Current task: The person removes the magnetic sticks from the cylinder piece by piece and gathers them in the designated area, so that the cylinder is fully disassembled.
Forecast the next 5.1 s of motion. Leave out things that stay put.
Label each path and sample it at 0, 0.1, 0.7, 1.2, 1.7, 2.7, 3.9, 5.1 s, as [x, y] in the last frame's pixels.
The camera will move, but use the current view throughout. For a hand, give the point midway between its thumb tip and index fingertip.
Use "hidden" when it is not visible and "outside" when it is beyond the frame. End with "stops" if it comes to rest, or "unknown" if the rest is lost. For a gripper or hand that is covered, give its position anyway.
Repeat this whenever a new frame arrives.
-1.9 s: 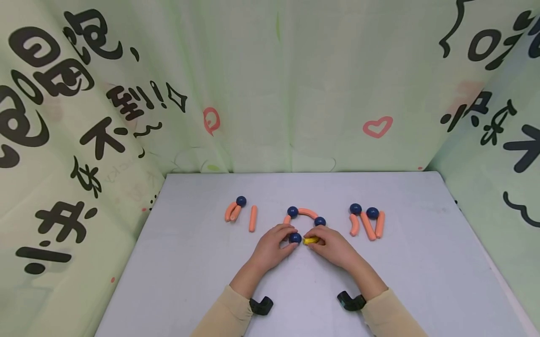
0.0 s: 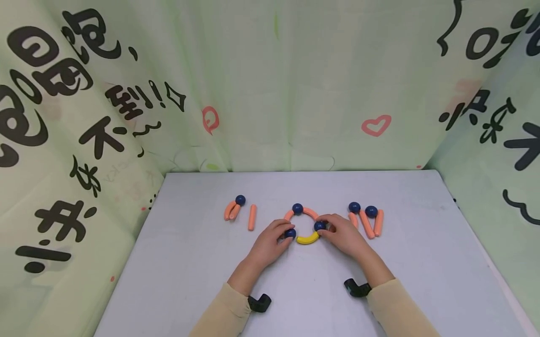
yellow curved magnetic stick: [308, 240] [308, 240] [310, 239] [309, 238] [310, 240] [315, 239] [263, 221] hidden
left hand: [301, 230] [301, 230] [311, 230] [320, 236] [319, 238] [321, 237] [271, 221] [288, 221]

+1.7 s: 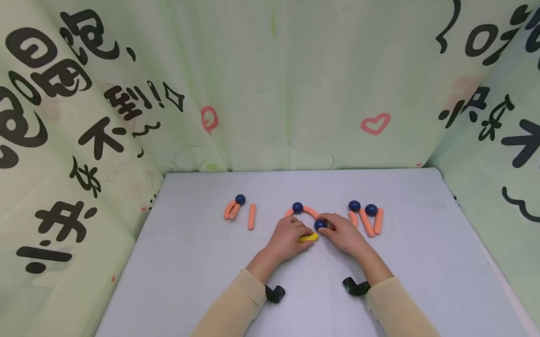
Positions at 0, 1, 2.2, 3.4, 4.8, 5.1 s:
yellow curved magnetic stick: [310, 239] [315, 237] [263, 220] hidden [261, 222] [261, 222]
left hand: [319, 236] [320, 235] [271, 220] [288, 220] [301, 228] [301, 228]

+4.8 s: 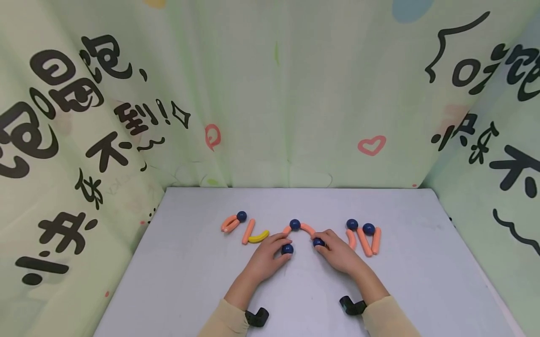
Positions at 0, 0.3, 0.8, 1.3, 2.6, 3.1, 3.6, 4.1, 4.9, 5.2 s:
blue magnetic ball: [318, 242] [319, 243] [331, 239] [363, 222] [379, 223] stops
right hand: [319, 239] [320, 240] [332, 237] [366, 219] [382, 218] [368, 207] [326, 218] [310, 221] stops

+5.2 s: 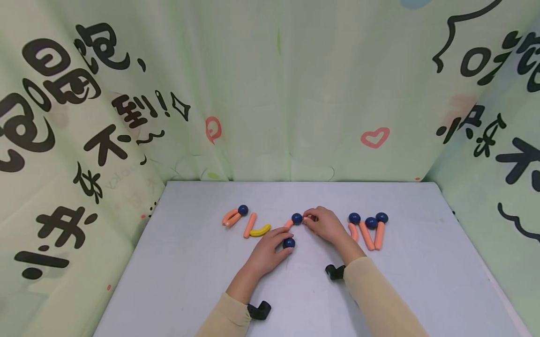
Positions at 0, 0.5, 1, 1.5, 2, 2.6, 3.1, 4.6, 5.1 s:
pink curved magnetic stick: [310, 220] [323, 222] [336, 229] [337, 231] hidden hidden [339, 228] stops
blue magnetic ball: [297, 218] [297, 218] [297, 218] [297, 218] [297, 218] [297, 218] [297, 218] [303, 214] [321, 212]
right hand: [310, 217] [321, 218] [333, 220] [332, 218] [315, 214] [302, 215] [301, 215] [305, 211] [324, 209]

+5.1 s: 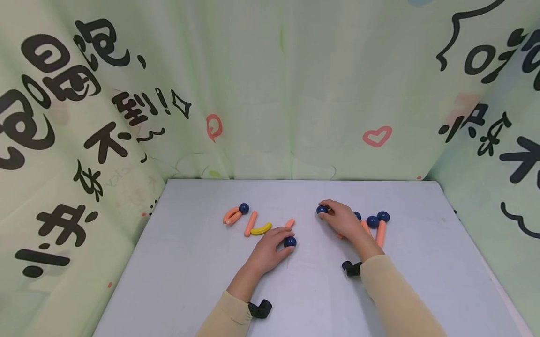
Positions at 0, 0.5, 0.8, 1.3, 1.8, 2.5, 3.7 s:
blue magnetic ball: [322, 211] [333, 212] stops
right hand: [325, 208] [336, 207] [336, 207] [324, 203] [298, 218] [294, 222] [303, 219]

